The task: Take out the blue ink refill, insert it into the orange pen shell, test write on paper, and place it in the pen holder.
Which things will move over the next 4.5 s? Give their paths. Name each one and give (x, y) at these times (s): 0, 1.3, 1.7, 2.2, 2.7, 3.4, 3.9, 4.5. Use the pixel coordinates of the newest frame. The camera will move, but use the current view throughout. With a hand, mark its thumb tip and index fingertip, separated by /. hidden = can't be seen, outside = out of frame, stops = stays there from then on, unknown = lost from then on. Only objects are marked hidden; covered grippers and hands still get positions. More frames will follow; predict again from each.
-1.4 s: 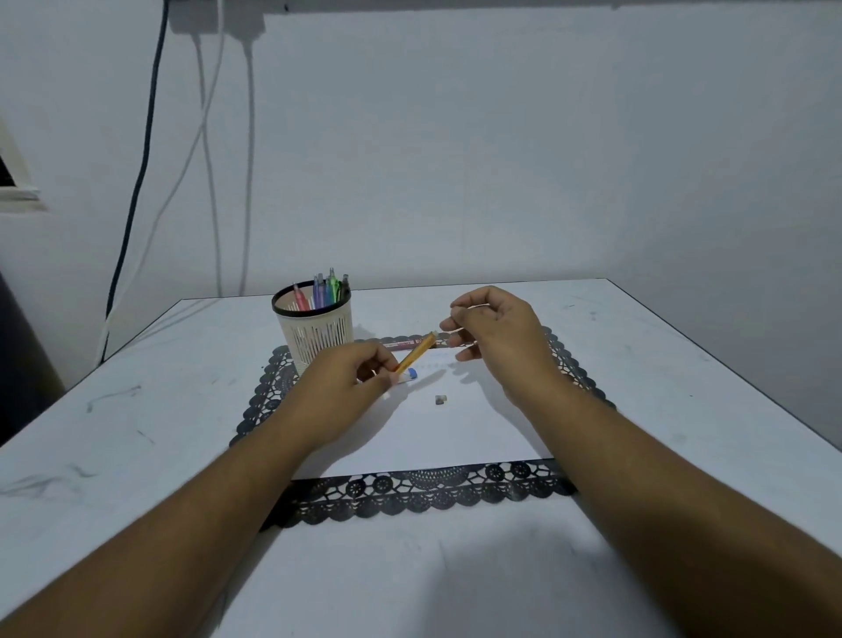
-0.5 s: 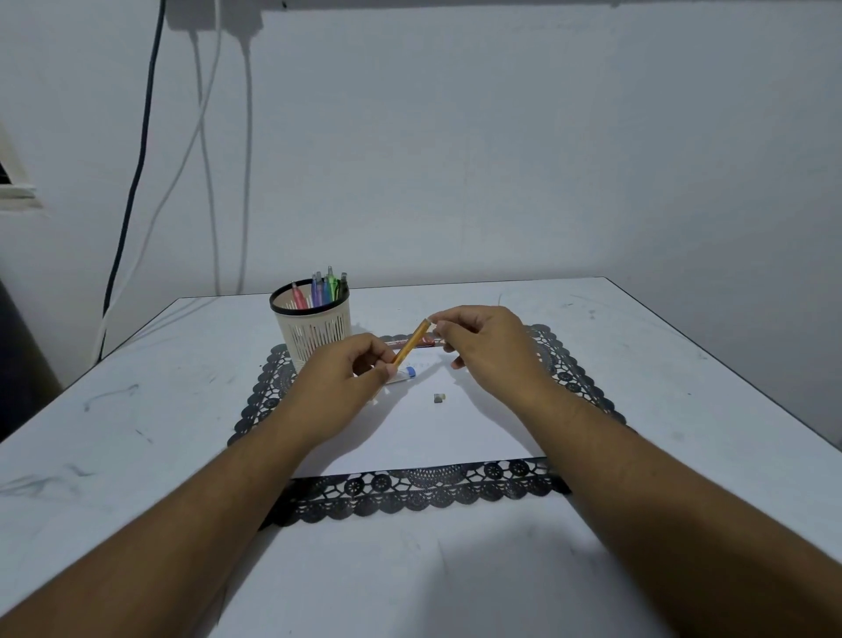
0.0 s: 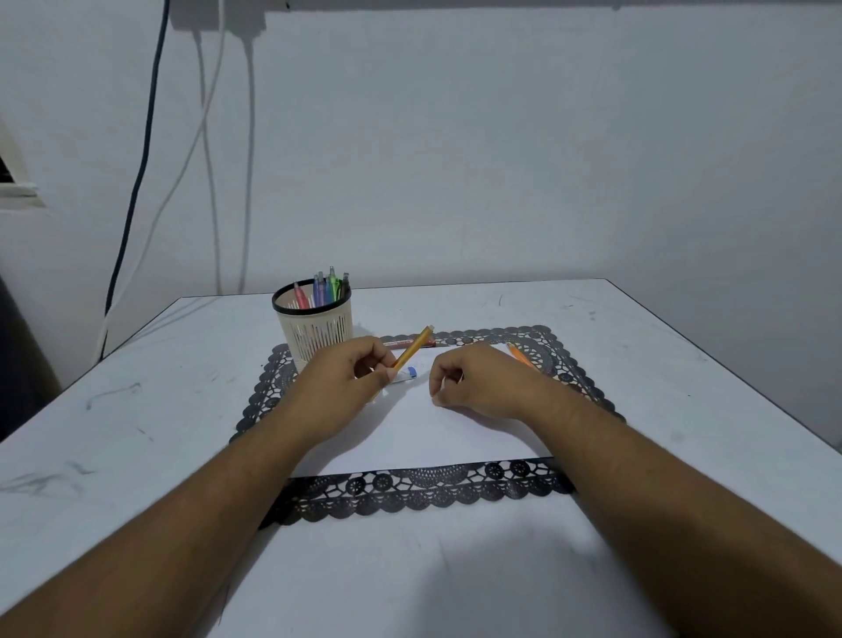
small pencil eraser plug: (437, 400) (435, 332) hidden hidden hidden hidden hidden hidden
small translucent pencil cap: (444, 396) (444, 396) (444, 396) (444, 396) (444, 396) (437, 400) (438, 371) (439, 336)
right hand: (435, 399)/(436, 397) (440, 331)/(440, 326) (437, 327)/(438, 332) (438, 328)/(441, 336) (436, 326)/(432, 339) (438, 399)/(443, 396) (445, 393)/(446, 393) (443, 337)/(437, 338)

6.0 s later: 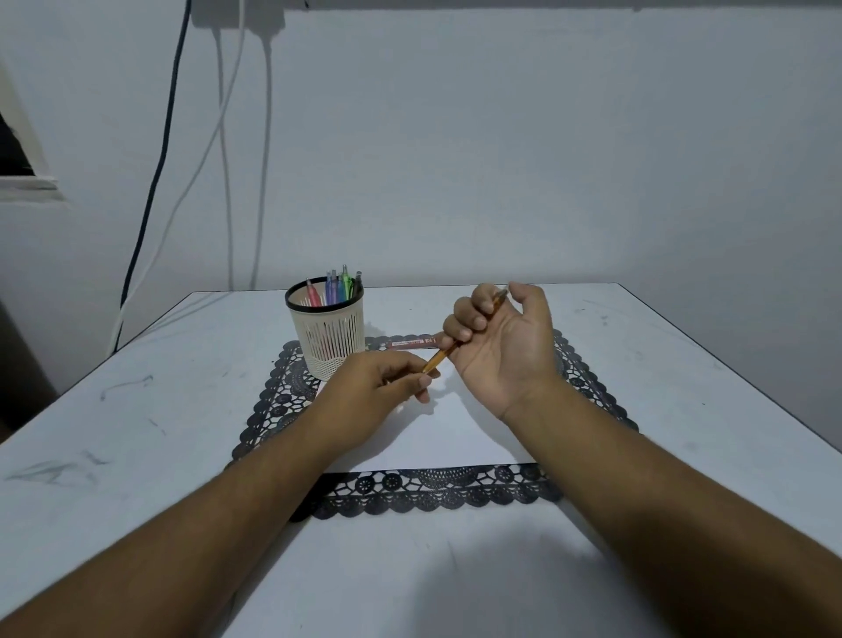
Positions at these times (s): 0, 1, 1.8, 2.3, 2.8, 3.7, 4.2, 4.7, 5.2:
amber yellow mechanical pencil: (458, 339) (465, 329) (469, 329) (470, 328) (470, 328) (470, 330) (471, 324) (474, 324) (479, 322)
small translucent pencil cap: (503, 293) (510, 290) (510, 289) (512, 288) (511, 290) (514, 284) (516, 280) (521, 282) (527, 291)
left hand: (427, 376)/(432, 387) (425, 371)/(422, 384) (433, 371)/(426, 377) (433, 370)/(423, 379) (431, 371)/(421, 382) (431, 376)/(421, 384) (427, 375)/(422, 380) (422, 373)/(423, 377) (409, 345)/(412, 362)
right hand: (500, 288)/(490, 314) (503, 288)/(504, 314) (503, 287)/(505, 312) (503, 283)/(507, 309) (502, 285)/(507, 310) (503, 285)/(508, 309) (513, 276)/(507, 308) (518, 277)/(513, 309) (464, 293)/(447, 327)

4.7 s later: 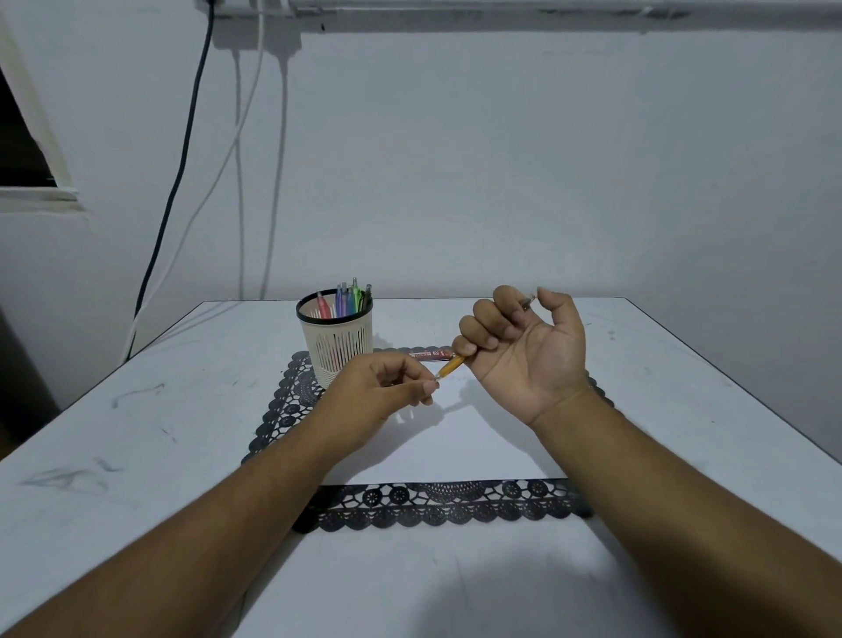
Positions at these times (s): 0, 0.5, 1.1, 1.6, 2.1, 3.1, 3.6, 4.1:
amber yellow mechanical pencil: (483, 338) (487, 336) (559, 325) (480, 380) (444, 395) (415, 343) (417, 341) (440, 316)
clear lead case with blue cap: hidden (416, 388) (401, 368) (391, 367) (397, 366) hidden hidden (406, 355)
red lead case: (430, 354) (430, 354) (430, 354) (430, 354) (415, 344) hidden hidden (406, 336)
small translucent pencil cap: (530, 299) (536, 307) (604, 306) (519, 369) (446, 424) (441, 311) (445, 310) (458, 276)
left hand: (431, 386)/(431, 390) (418, 358)/(421, 375) (430, 415)/(427, 376) (419, 425)/(396, 423) (405, 452)/(412, 407) (377, 431)/(365, 401) stops
right hand: (527, 293)/(521, 324) (472, 307)/(456, 341) (521, 333)/(516, 334) (462, 367)/(427, 356) (435, 378)/(397, 363) (386, 375)/(385, 369) (387, 366)/(385, 367) (431, 311)/(432, 297)

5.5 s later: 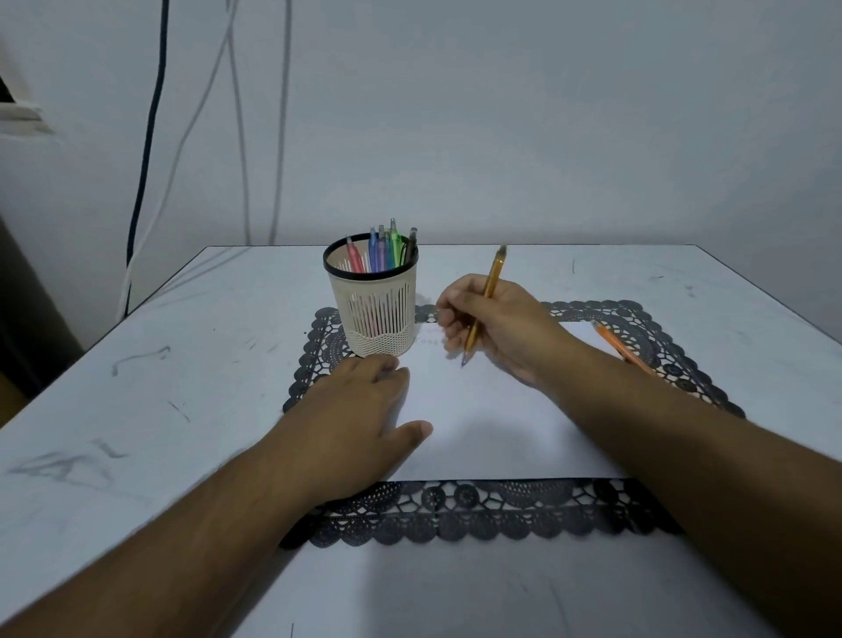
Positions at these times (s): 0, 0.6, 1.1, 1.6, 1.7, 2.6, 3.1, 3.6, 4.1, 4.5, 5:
amber yellow mechanical pencil: (484, 305) (483, 305) (467, 304) (465, 307) (464, 306) (475, 305) (475, 305) (472, 307) (480, 304) stops
small translucent pencil cap: (503, 250) (529, 276) (501, 264) (498, 266) (498, 265) (510, 265) stops
right hand: (455, 286)/(440, 306) (439, 343)/(437, 338) (430, 351)/(427, 343) (430, 350)/(428, 344) (429, 351)/(427, 345) (437, 349)/(437, 343) (439, 353)/(438, 347) (436, 351)/(436, 346) (447, 348)/(448, 343) stops

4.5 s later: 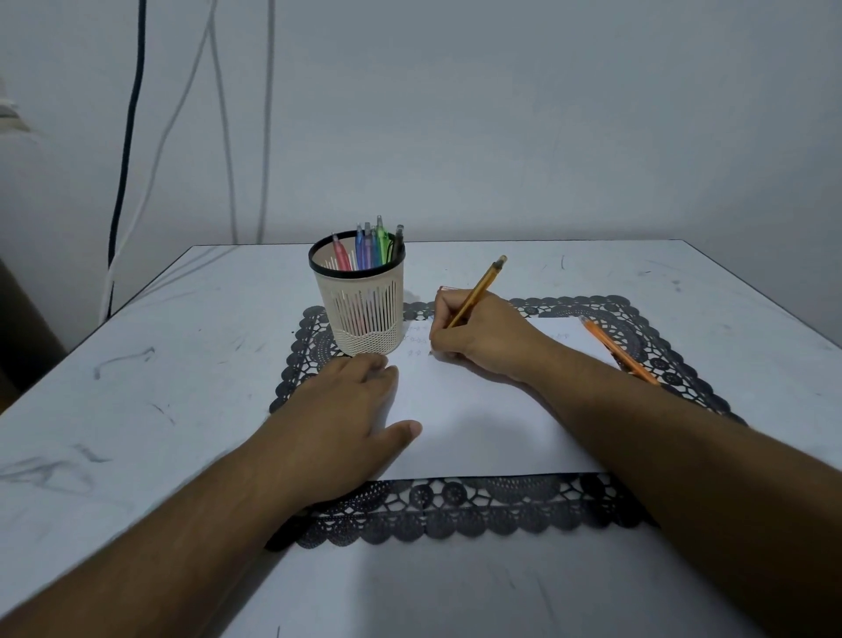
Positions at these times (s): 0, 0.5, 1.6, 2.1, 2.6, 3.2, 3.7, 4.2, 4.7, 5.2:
amber yellow mechanical pencil: (470, 301) (469, 304) (457, 167) (422, 212) (394, 247) stops
bright orange mechanical pencil: (622, 354) (622, 354) (622, 354) (622, 354) (622, 354) (622, 354) (622, 354) (482, 374) (457, 362) (457, 363)
small translucent pencil cap: (501, 259) (500, 264) (507, 95) hidden hidden hidden hidden hidden hidden hidden
left hand: (420, 415)/(400, 362) (420, 416)/(401, 365) (390, 316)/(294, 231) (395, 315)/(336, 249) (398, 291)/(274, 208) (456, 390)/(467, 356) (462, 395)/(470, 357) (491, 394)/(495, 363) (442, 353)/(461, 350) (439, 354)/(458, 349)
right hand: (437, 348)/(441, 342) (433, 352)/(436, 345) (451, 177)/(461, 137) (377, 215)/(368, 188) (480, 267)/(467, 272) (498, 380)/(501, 385) (611, 357)/(638, 349) (486, 361)/(490, 382) (494, 357)/(488, 356) (497, 356)/(498, 362)

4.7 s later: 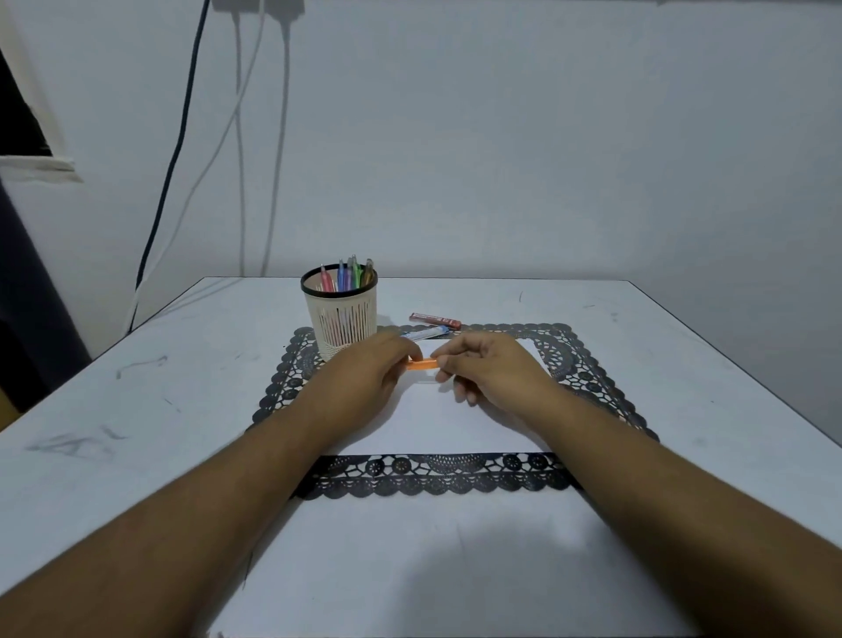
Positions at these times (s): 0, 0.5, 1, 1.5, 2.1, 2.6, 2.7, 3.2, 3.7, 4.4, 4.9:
bright orange mechanical pencil: (412, 366) (412, 367) (409, 369) (408, 376) (411, 385) (409, 385) (408, 386) (419, 392) (413, 387) (417, 386) (421, 397)
small translucent pencil cap: hidden hidden (447, 365) (442, 376) (454, 385) (446, 383) (444, 383) (437, 381) stops
small pencil eraser plug: hidden hidden hidden hidden (445, 386) (443, 383) (443, 384) (453, 391) (449, 385) (453, 384) (461, 376)
left hand: (401, 359)/(417, 358) (398, 360)/(415, 357) (394, 359)/(411, 359) (396, 371)/(412, 377) (402, 377)/(418, 373) (400, 378)/(416, 371) (401, 380)/(417, 373) (411, 389)/(429, 385) (406, 381)/(420, 377) (411, 382)/(421, 381) (411, 392)/(426, 389)
right hand: (443, 363)/(438, 363) (445, 363)/(446, 368) (450, 362)/(452, 370) (440, 365)/(435, 369) (464, 376)/(463, 381) (462, 387)/(459, 387) (462, 386)/(462, 387) (442, 368)/(441, 376) (457, 385)/(455, 385) (458, 383)/(458, 386) (468, 375)/(469, 379)

